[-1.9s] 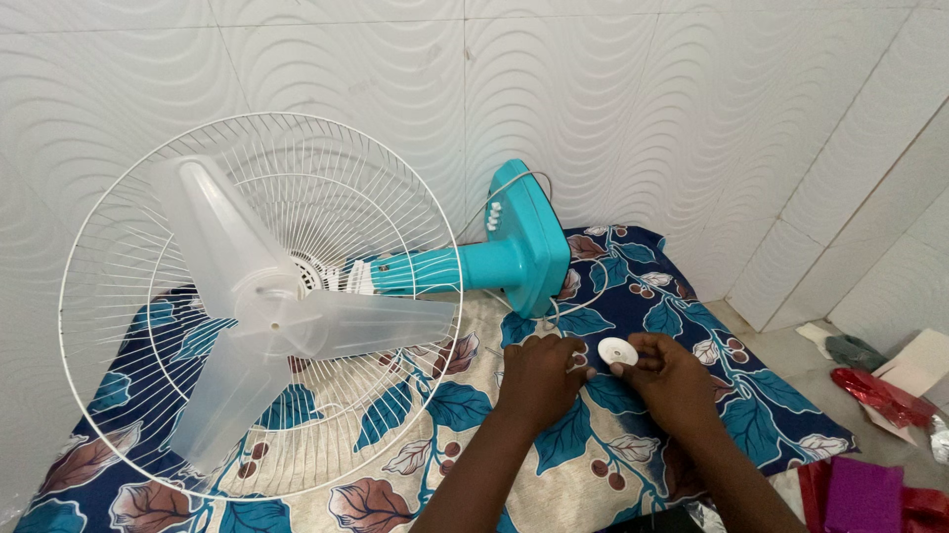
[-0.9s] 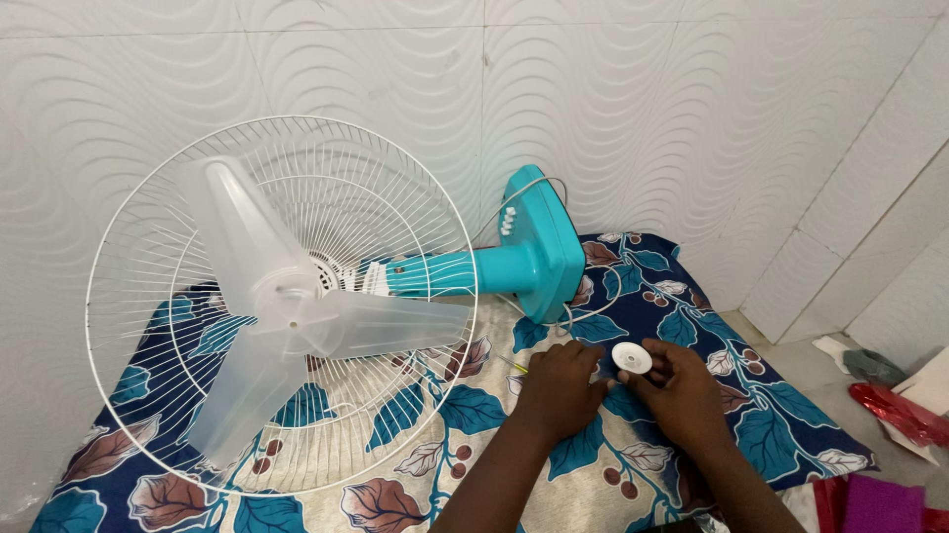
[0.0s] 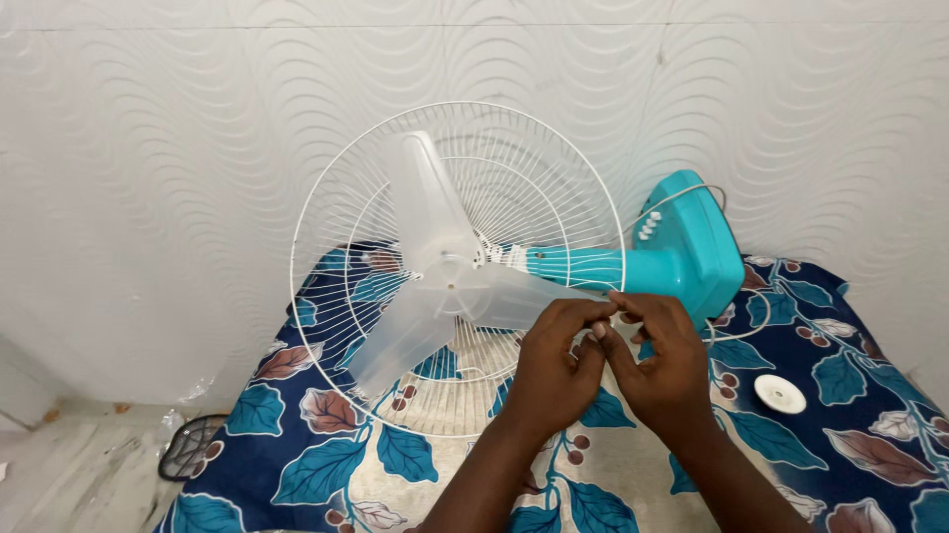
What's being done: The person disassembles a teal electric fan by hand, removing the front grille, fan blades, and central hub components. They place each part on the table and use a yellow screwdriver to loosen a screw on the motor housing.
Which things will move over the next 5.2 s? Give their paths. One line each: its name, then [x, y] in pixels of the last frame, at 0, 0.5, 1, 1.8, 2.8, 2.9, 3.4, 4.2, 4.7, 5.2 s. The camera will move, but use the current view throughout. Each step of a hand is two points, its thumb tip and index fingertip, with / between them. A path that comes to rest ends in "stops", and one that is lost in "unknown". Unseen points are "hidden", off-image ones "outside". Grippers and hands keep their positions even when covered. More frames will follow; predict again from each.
translucent three-blade fan propeller: [451, 281] [451, 281] [443, 284] [441, 288] [496, 266] [515, 267] [595, 277] [697, 307] [741, 319] [770, 340]
left hand: [597, 334]/[611, 307] [434, 311]/[435, 283] [389, 319]/[386, 318] [376, 316]/[387, 326] [422, 287]/[429, 307] [439, 288]/[443, 307] [511, 292]/[508, 308] [610, 313]/[595, 320] [652, 320]/[633, 328] [682, 334]/[664, 340]
right hand: [598, 328]/[611, 294] [507, 330]/[514, 291] [501, 304]/[530, 257] [520, 292]/[532, 276] [589, 270]/[602, 264] [607, 270]/[618, 267] [691, 288]/[698, 291] [794, 326]/[797, 336] [836, 348]/[845, 356] [870, 370]/[876, 383]

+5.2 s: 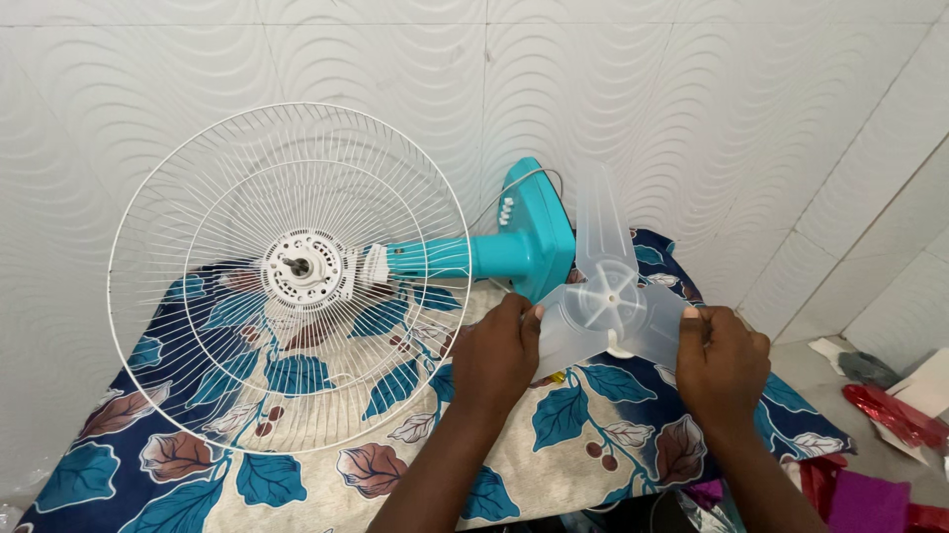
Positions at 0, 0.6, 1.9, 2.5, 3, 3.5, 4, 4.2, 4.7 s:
translucent three-blade fan propeller: [611, 301] [641, 312] [648, 319] stops
left hand: [538, 308]/[527, 316] [573, 318]/[563, 322] [576, 328]/[567, 321] [558, 336]/[547, 330] [542, 341]/[530, 334] [499, 376]/[509, 363] [509, 392]/[523, 373] [497, 377]/[507, 362] [391, 342]/[391, 329]
right hand: [687, 313]/[695, 323] [716, 329]/[728, 334] [722, 338]/[737, 348] [723, 338]/[743, 349] [709, 334]/[741, 335] [623, 321]/[643, 309] [529, 323]/[538, 305] [500, 318]/[510, 301] [420, 329]/[428, 301]

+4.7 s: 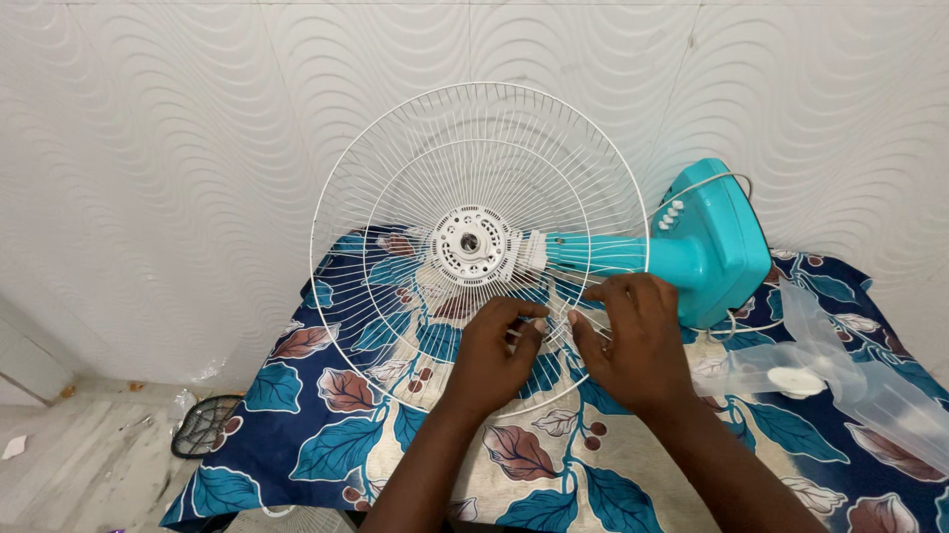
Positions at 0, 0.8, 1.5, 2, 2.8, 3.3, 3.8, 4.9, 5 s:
left hand: [541, 326]/[542, 313] [463, 302]/[458, 285] [471, 290]/[445, 250] [473, 287]/[448, 251] [472, 289]/[452, 258] [470, 289]/[452, 261] [469, 290]/[454, 265] [457, 263]/[461, 226] [459, 266]/[462, 228]
right hand: [575, 319]/[588, 293] [499, 311]/[512, 269] [487, 276]/[492, 238] [485, 266]/[484, 231] [490, 262]/[476, 232] [491, 261]/[491, 234] [491, 258]/[497, 245] [501, 264]/[493, 253] [504, 266]/[494, 252]

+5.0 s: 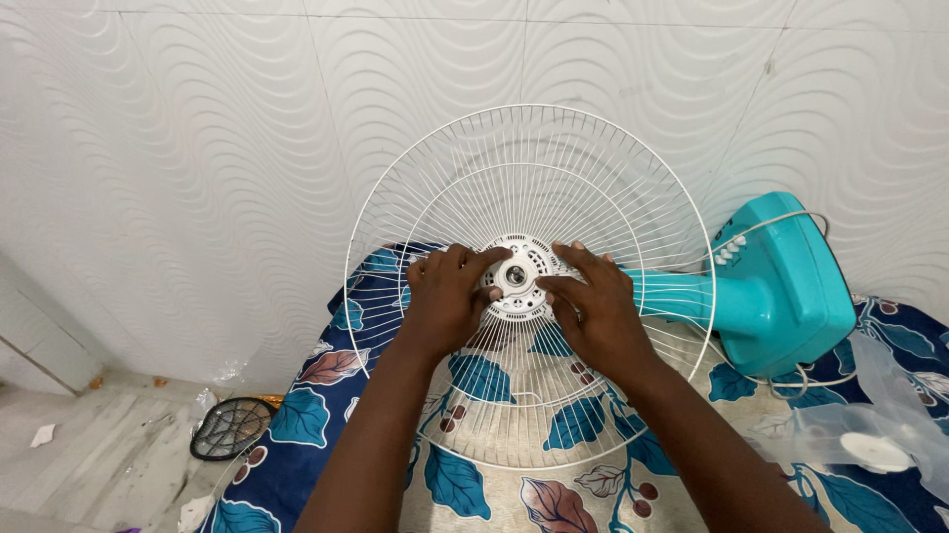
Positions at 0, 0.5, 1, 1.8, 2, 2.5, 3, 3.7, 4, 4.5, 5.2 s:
left hand: [502, 295]/[508, 255] [519, 296]/[497, 260] [515, 299]/[494, 270] [507, 304]/[494, 292] [506, 303]/[491, 278] [507, 308]/[498, 262] [507, 309]/[497, 269] [507, 310]/[498, 281] [508, 307]/[496, 277] [509, 309]/[496, 277] [505, 312]/[493, 266]
right hand: [550, 298]/[541, 282] [543, 307]/[540, 273] [527, 309]/[541, 271] [542, 291]/[535, 261] [541, 295]/[543, 279] [538, 303]/[539, 278] [539, 306]/[544, 284] [539, 311]/[541, 272] [537, 313]/[545, 273] [540, 314]/[543, 272] [540, 315]/[542, 281]

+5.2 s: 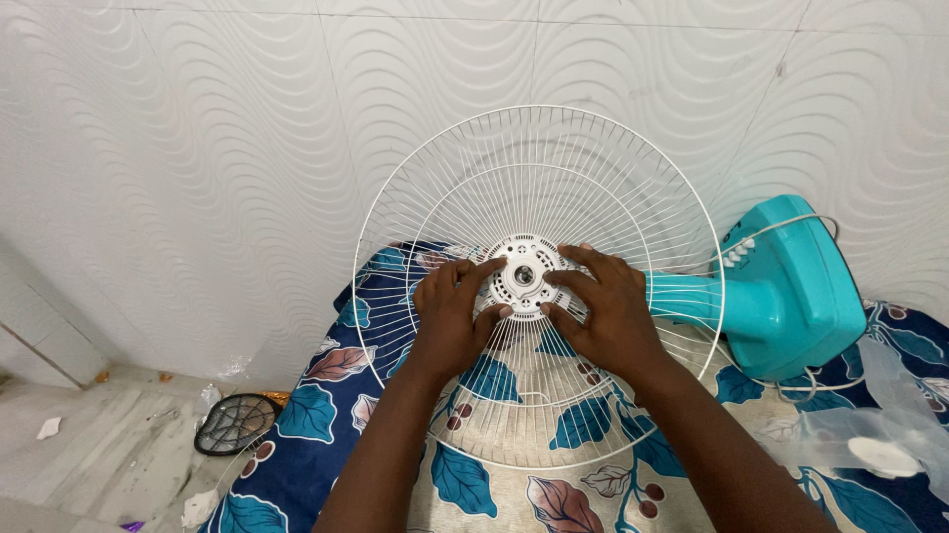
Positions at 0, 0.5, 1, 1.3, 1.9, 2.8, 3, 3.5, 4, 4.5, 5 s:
left hand: [511, 311]/[500, 264] [504, 312]/[499, 279] [504, 313]/[504, 294] [504, 310]/[493, 271] [504, 311]/[499, 292] [505, 313]/[496, 278] [505, 313]/[502, 293] [505, 313]/[498, 275] [504, 312]/[494, 270] [505, 313]/[499, 292] [507, 313]/[496, 282]

